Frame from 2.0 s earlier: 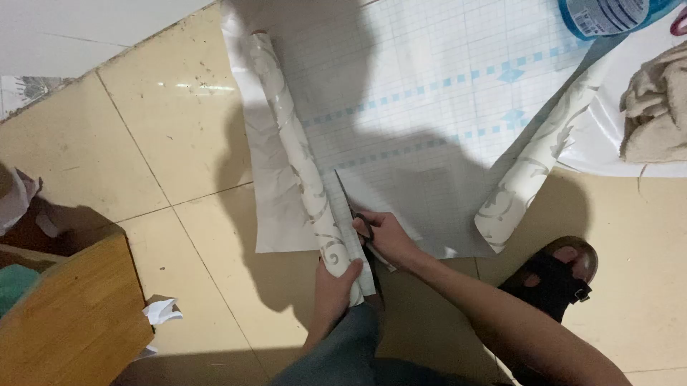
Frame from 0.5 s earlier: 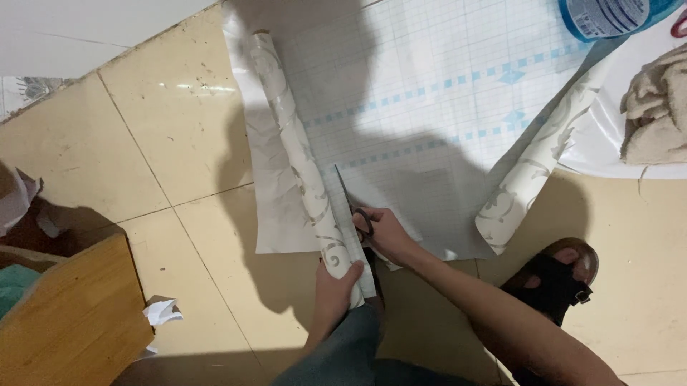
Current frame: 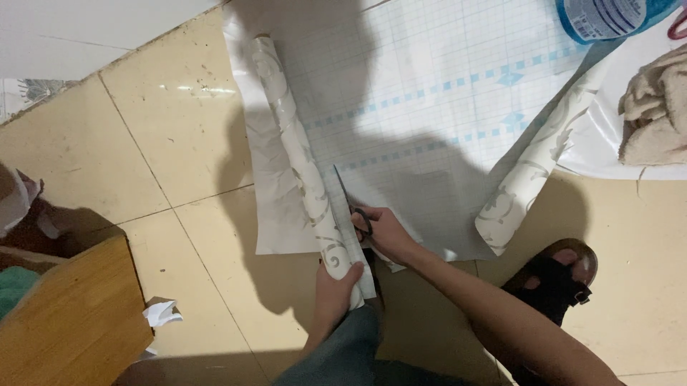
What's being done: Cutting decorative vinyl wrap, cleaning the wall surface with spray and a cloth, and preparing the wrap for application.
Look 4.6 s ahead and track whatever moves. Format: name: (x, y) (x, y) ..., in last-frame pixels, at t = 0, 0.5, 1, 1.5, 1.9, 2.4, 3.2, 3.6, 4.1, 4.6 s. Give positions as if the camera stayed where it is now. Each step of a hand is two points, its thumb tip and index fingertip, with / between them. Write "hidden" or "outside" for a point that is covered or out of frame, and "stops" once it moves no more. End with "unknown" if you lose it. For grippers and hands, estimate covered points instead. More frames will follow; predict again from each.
left hand: (359, 266)/(348, 262) (359, 265)/(348, 261) (358, 256)/(334, 238) (339, 195)/(318, 189) (335, 199)/(321, 194) (335, 201)/(320, 194) stops
right hand: (352, 214)/(358, 231) (347, 210)/(355, 232) (355, 213)/(359, 233) (347, 212)/(347, 225) (345, 215)/(345, 225) (347, 215)/(343, 222) (348, 217)/(352, 231) (341, 216)/(336, 212) (348, 217)/(358, 234) (348, 216)/(352, 231)

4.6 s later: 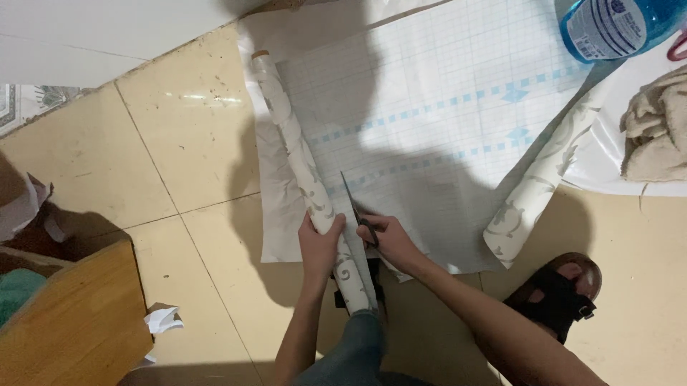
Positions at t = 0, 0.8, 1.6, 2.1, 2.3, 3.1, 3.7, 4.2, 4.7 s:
right hand: (354, 224)/(357, 239) (344, 219)/(349, 236) (345, 216)/(337, 216) (346, 215)/(338, 215) (346, 214)/(339, 212) (348, 215)/(350, 229) (347, 215)/(354, 232) (338, 213)/(343, 226) (339, 210)/(346, 227)

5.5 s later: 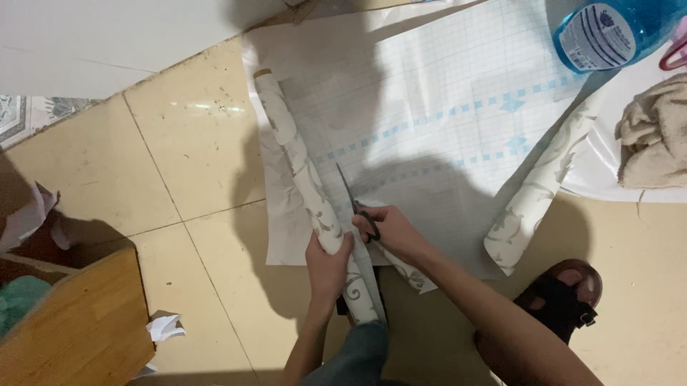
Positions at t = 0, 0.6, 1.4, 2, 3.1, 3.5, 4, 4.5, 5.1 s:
black-handled scissors: (355, 207) (355, 205) (354, 202) (353, 198) (354, 194) (353, 193) (350, 190) stops
right hand: (350, 216)/(356, 233) (349, 216)/(359, 233) (347, 211)/(358, 231) (346, 203)/(359, 225) (346, 198)/(360, 220) (343, 199)/(359, 218) (343, 195)/(355, 218) (343, 192)/(356, 215) (343, 189)/(357, 212)

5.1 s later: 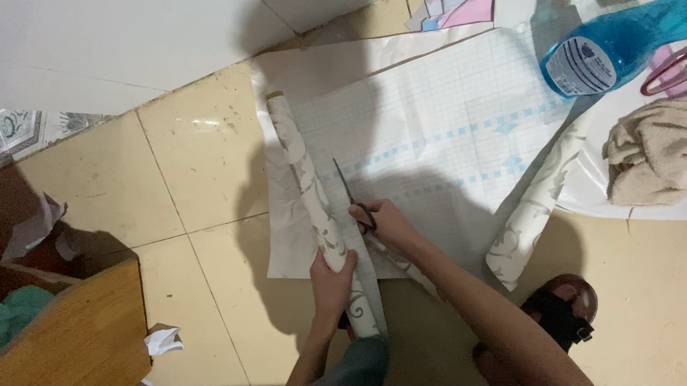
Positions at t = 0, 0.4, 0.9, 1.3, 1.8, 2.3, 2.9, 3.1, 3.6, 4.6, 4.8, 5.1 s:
black-handled scissors: (352, 200) (351, 199) (349, 196) (348, 193) (347, 190) (346, 187) (347, 188) (346, 186) (347, 184) (345, 179) stops
right hand: (346, 204)/(359, 225) (343, 203)/(357, 223) (341, 202)/(356, 224) (339, 199)/(353, 221) (338, 196)/(354, 218) (339, 191)/(362, 215) (341, 194)/(363, 217) (339, 192)/(363, 213) (339, 191)/(360, 207) (336, 185)/(363, 201) (336, 188)/(357, 202) (334, 182)/(358, 203)

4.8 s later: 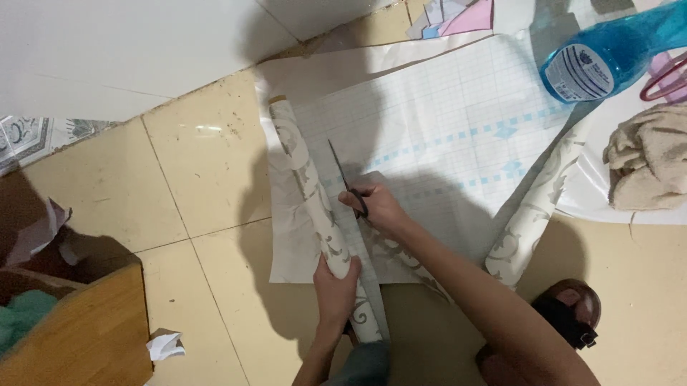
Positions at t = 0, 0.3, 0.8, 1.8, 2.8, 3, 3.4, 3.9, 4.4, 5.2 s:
black-handled scissors: (346, 183) (345, 180) (345, 179) (343, 174) (341, 167) (339, 165) (339, 161) (338, 156) (336, 152) (336, 145)
right hand: (338, 194)/(358, 207) (336, 187)/(360, 209) (337, 187)/(354, 206) (331, 181)/(360, 199) (330, 174)/(350, 191) (328, 173)/(351, 191) (326, 168)/(350, 187) (325, 162)/(356, 181) (322, 161)/(350, 175) (322, 153)/(347, 166)

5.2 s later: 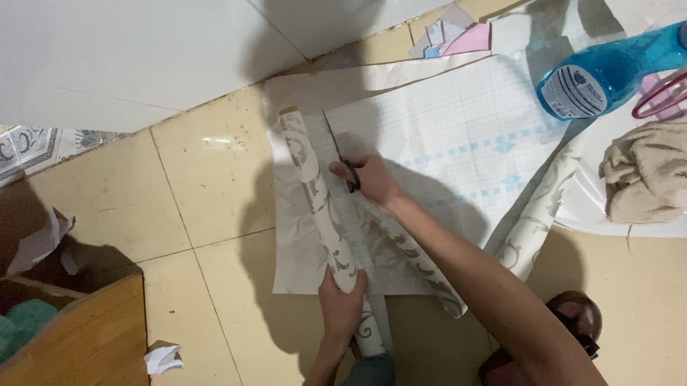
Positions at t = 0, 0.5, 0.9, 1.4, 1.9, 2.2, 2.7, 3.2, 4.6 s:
roll of white patterned vinyl wrap: (330, 231) (329, 231) (329, 232) (329, 233) (328, 235) (328, 235) (318, 243) (344, 176) (504, 244)
black-handled scissors: (341, 158) (339, 152) (338, 149) (335, 148) (332, 143) (332, 141) (393, 160) (451, 178) (468, 204)
left hand: (362, 269)/(354, 257) (363, 271)/(357, 264) (362, 270)/(355, 259) (361, 269)/(354, 260) (361, 268)/(355, 259) (360, 268)/(356, 261) (336, 257)/(336, 255) (345, 229)/(333, 219) (410, 273)/(407, 258)
right hand: (328, 165)/(352, 178) (328, 156)/(349, 184) (325, 153)/(351, 181) (321, 153)/(347, 178) (318, 147)/(345, 173) (317, 143)/(347, 167) (378, 160)/(367, 154) (450, 192)/(455, 186) (480, 258)/(474, 210)

